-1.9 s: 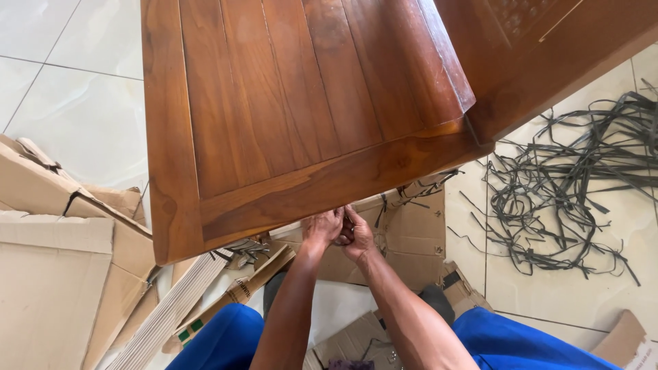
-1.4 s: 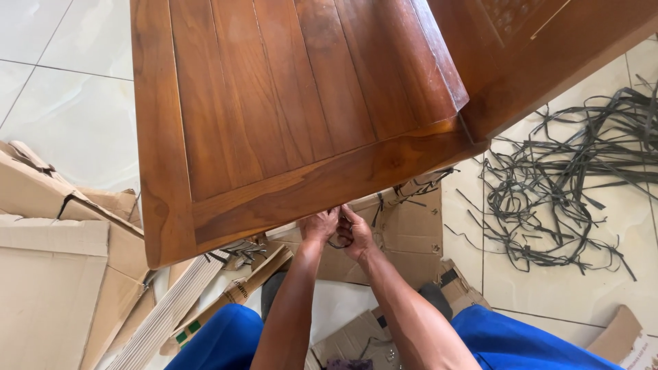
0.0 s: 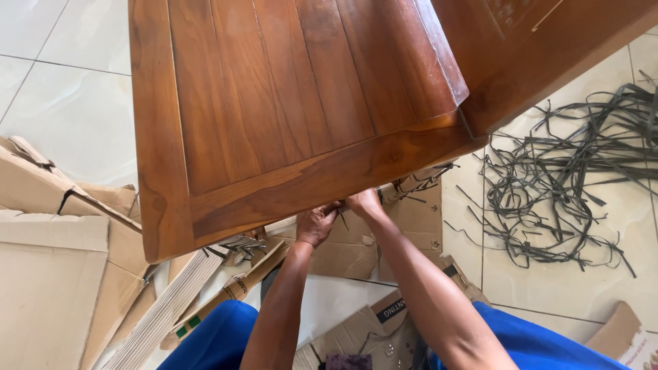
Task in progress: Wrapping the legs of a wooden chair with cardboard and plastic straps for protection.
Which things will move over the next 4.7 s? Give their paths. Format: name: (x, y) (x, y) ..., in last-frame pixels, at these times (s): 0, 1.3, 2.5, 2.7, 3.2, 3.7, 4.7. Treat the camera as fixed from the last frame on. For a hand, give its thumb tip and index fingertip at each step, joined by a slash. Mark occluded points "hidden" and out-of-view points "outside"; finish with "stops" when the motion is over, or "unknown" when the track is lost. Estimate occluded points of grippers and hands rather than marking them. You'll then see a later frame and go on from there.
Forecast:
left hand: (341, 206)/(342, 204) (337, 209)/(329, 211) (341, 213)/(347, 208) (341, 214)/(347, 208) (345, 210)/(344, 206) (345, 210)/(341, 205) (343, 210)/(336, 209)
right hand: (348, 185)/(350, 187) (341, 221)/(342, 215) (345, 224)/(343, 222) (348, 216)/(346, 213) (348, 211)/(348, 210) (345, 211)/(345, 210) (348, 205)/(346, 208)

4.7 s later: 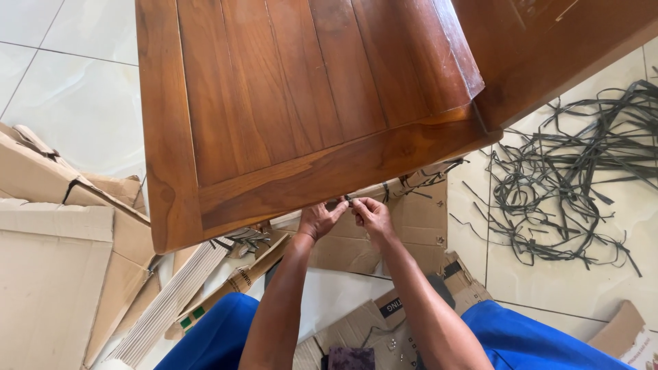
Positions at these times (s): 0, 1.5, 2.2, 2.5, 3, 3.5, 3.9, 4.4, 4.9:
left hand: (350, 205)/(342, 204) (340, 199)/(346, 191) (350, 203)/(337, 207) (354, 201)/(336, 212) (354, 200)/(335, 208) (349, 199)/(328, 209) (346, 206)/(327, 212) (351, 201)/(334, 207) (343, 200)/(334, 202)
right hand: (355, 200)/(352, 203) (348, 208)/(347, 200) (350, 204)/(347, 201) (351, 202)/(354, 200) (348, 205)/(347, 199) (347, 205)/(346, 200) (345, 206)/(345, 201) (345, 208)/(347, 203) (350, 222)/(350, 216)

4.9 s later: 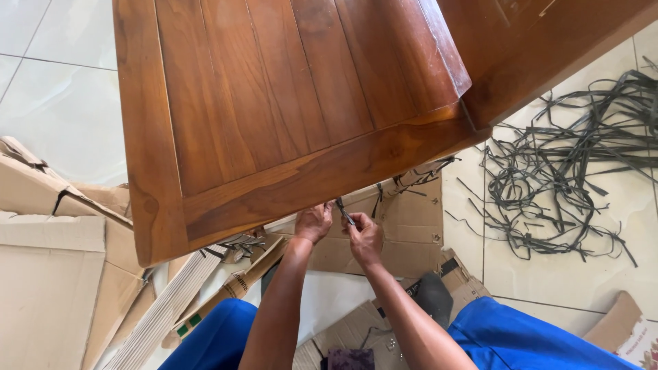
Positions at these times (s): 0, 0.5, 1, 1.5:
left hand: (337, 201)/(328, 203) (338, 200)/(330, 200) (343, 216)/(335, 190) (377, 284)/(381, 264)
right hand: (345, 223)/(344, 216) (348, 231)/(346, 230) (395, 251)/(395, 249) (453, 252)/(462, 243)

